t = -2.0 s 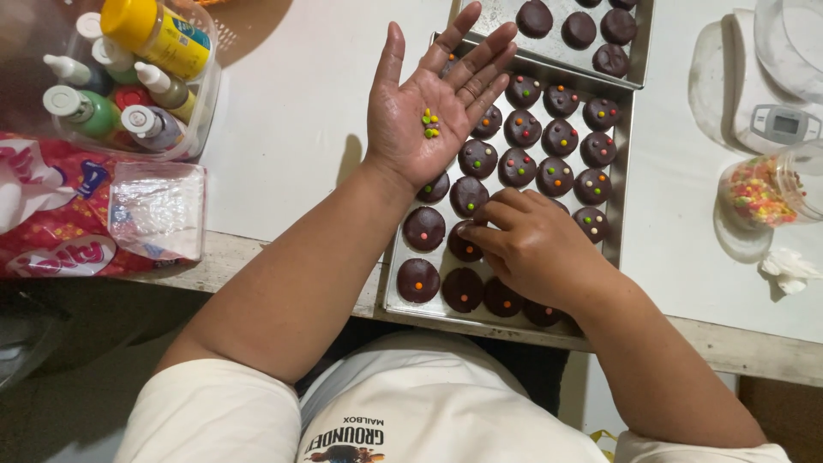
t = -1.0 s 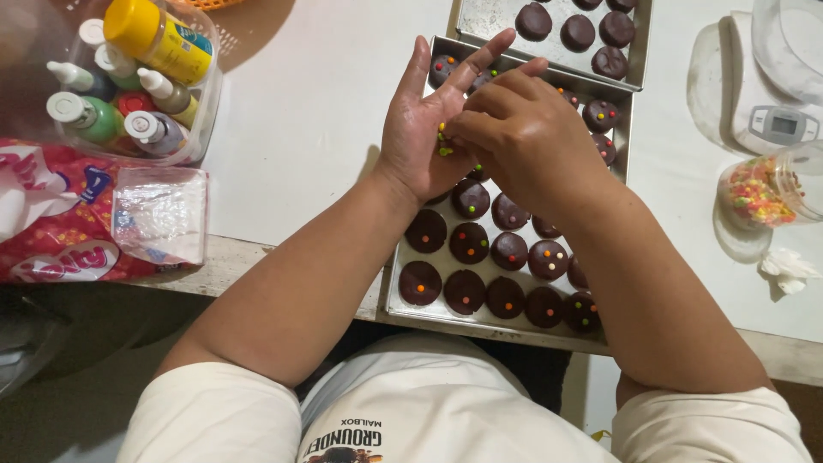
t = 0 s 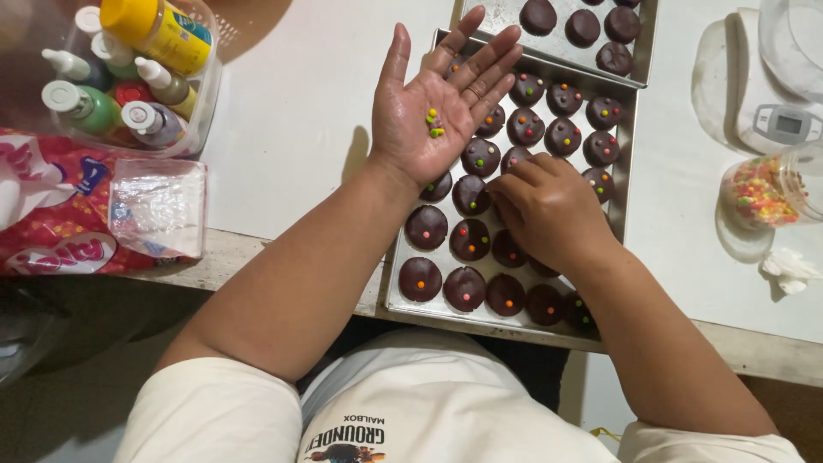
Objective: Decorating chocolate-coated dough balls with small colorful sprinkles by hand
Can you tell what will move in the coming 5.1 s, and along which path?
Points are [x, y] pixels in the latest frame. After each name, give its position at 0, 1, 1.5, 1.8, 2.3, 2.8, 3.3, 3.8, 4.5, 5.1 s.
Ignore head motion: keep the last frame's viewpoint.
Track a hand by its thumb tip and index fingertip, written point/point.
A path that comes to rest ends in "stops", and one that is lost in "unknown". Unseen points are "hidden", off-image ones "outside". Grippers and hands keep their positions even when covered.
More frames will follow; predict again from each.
small bunch of yellow, green and purple sprinkles: [433, 123] [434, 122] [444, 132] [446, 136] [445, 135] [437, 130] [435, 129] [435, 127] [437, 130] [442, 136]
left hand: [402, 25]/[482, 15] [402, 23]/[482, 11] [416, 23]/[506, 18] [420, 26]/[515, 21] [422, 27]/[518, 24] [404, 22]/[494, 12] [402, 25]/[484, 14] [402, 23]/[484, 13] [406, 23]/[487, 13] [411, 25]/[505, 18]
right hand: [501, 188]/[495, 191] [508, 196]/[492, 194] [484, 112]/[476, 124] [477, 112]/[456, 125] [459, 109]/[448, 106] [490, 107]/[485, 110] [523, 195]/[522, 197] [521, 198]/[522, 203] [541, 204]/[518, 196] [458, 121]/[447, 122]

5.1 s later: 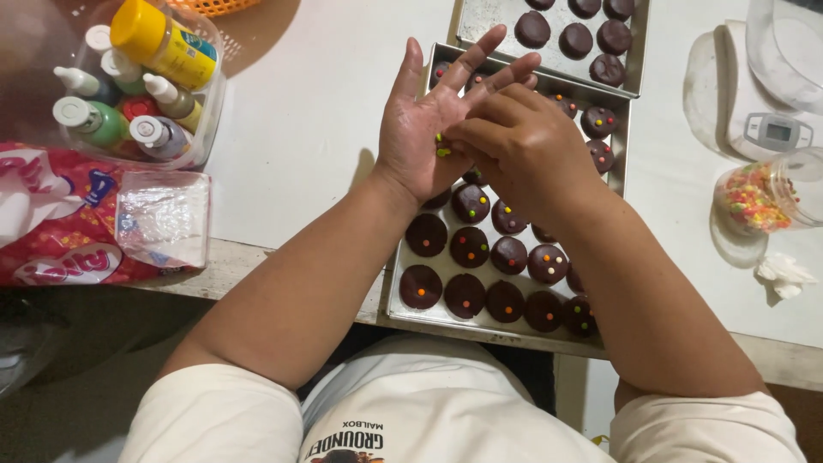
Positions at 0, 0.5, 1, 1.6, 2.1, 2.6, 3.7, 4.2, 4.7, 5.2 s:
small bunch of yellow, green and purple sprinkles: [441, 145] [439, 144] [433, 138] [433, 139] [436, 144] [438, 145] [419, 122] [413, 116] stops
left hand: [411, 39]/[501, 32] [408, 38]/[496, 27] [398, 38]/[480, 23] [397, 39]/[478, 24] [405, 39]/[488, 27] [405, 42]/[491, 29] [368, 25]/[448, 12] [358, 18]/[436, 4] [358, 19]/[432, 9] [357, 17]/[435, 0]
right hand: [456, 131]/[446, 133] [469, 123]/[471, 124] [540, 202]/[537, 201] [537, 211]/[530, 210] [542, 198]/[531, 188] [451, 143]/[444, 141] [463, 178]/[460, 179] [435, 181]/[434, 181] [430, 177]/[424, 166] [477, 153]/[470, 150]

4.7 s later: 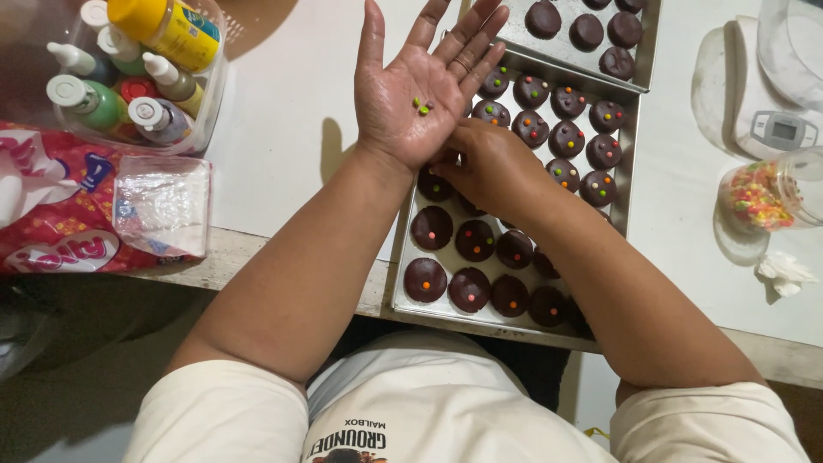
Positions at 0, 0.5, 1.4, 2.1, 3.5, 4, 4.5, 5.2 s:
small bunch of yellow, green and purple sprinkles: [422, 107] [419, 105] [439, 126] [425, 111] [445, 133] [450, 142] [427, 119] [432, 122]
left hand: [369, 2]/outside [368, 0]/outside [403, 18]/[496, 0] [380, 7]/outside [420, 20]/[510, 10] [426, 25]/[518, 22] [382, 9]/[458, 6] [389, 12]/[468, 7]
right hand: [436, 169]/[430, 158] [486, 146]/[478, 143] [479, 120]/[477, 122] [479, 181]/[477, 184] [509, 109]/[506, 99] [459, 118]/[455, 126] [463, 187]/[464, 186] [439, 209]/[437, 218]

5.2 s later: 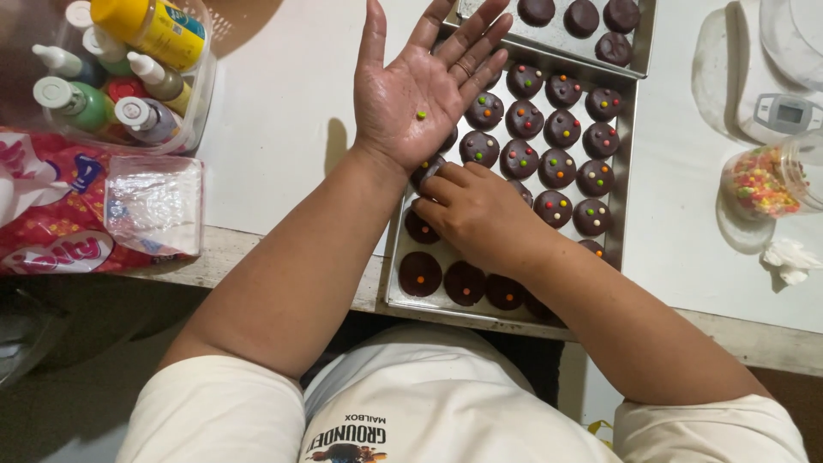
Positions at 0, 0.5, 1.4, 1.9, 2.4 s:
left hand: [374, 4]/outside [377, 3]/outside [392, 7]/outside [372, 5]/outside [376, 9]/[454, 2]
right hand: [433, 203]/[432, 213] [449, 199]/[426, 193] [449, 121]/[447, 127] [518, 237]/[515, 236] [526, 280]/[527, 276]

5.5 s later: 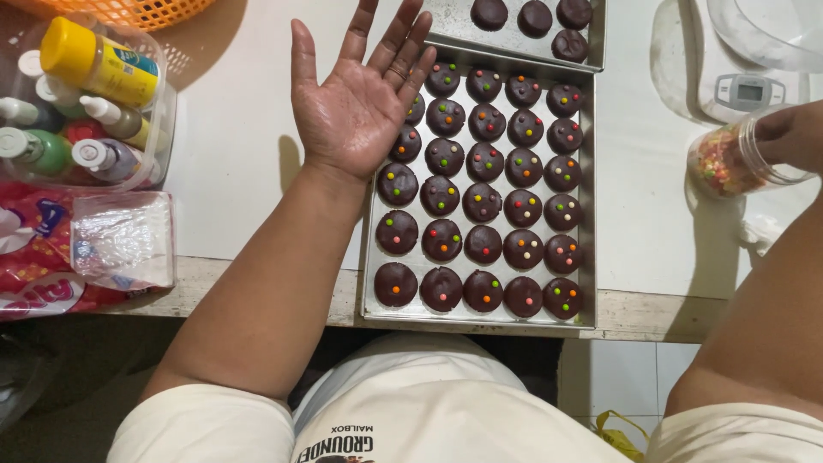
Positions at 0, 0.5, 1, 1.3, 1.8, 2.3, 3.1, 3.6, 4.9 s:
left hand: [296, 23]/outside [352, 35]/[431, 19] [404, 56]/[482, 58] [409, 55]/[482, 56] [415, 61]/[476, 46] [414, 55]/[486, 52] [387, 49]/[472, 37] [385, 45]/[469, 32] [381, 44]/[466, 30]

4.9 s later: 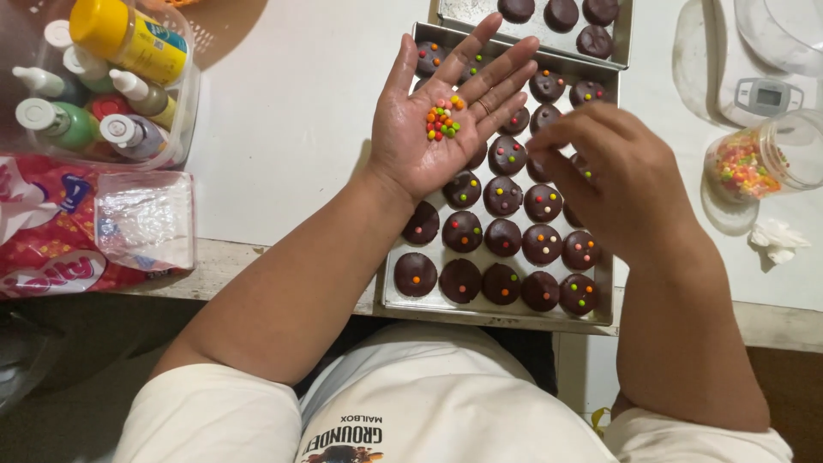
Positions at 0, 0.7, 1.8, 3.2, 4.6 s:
handful of multicolored sprinkles: [444, 120] [444, 120] [449, 123] [461, 143] [468, 150]
left hand: [412, 31]/[498, 21] [413, 31]/[499, 22] [423, 32]/[508, 24] [447, 55]/[525, 58] [455, 57]/[535, 64]
right hand: [536, 147]/[534, 146] [527, 233]/[524, 233] [548, 232]/[535, 221] [523, 169]/[485, 147] [497, 131]/[498, 133]

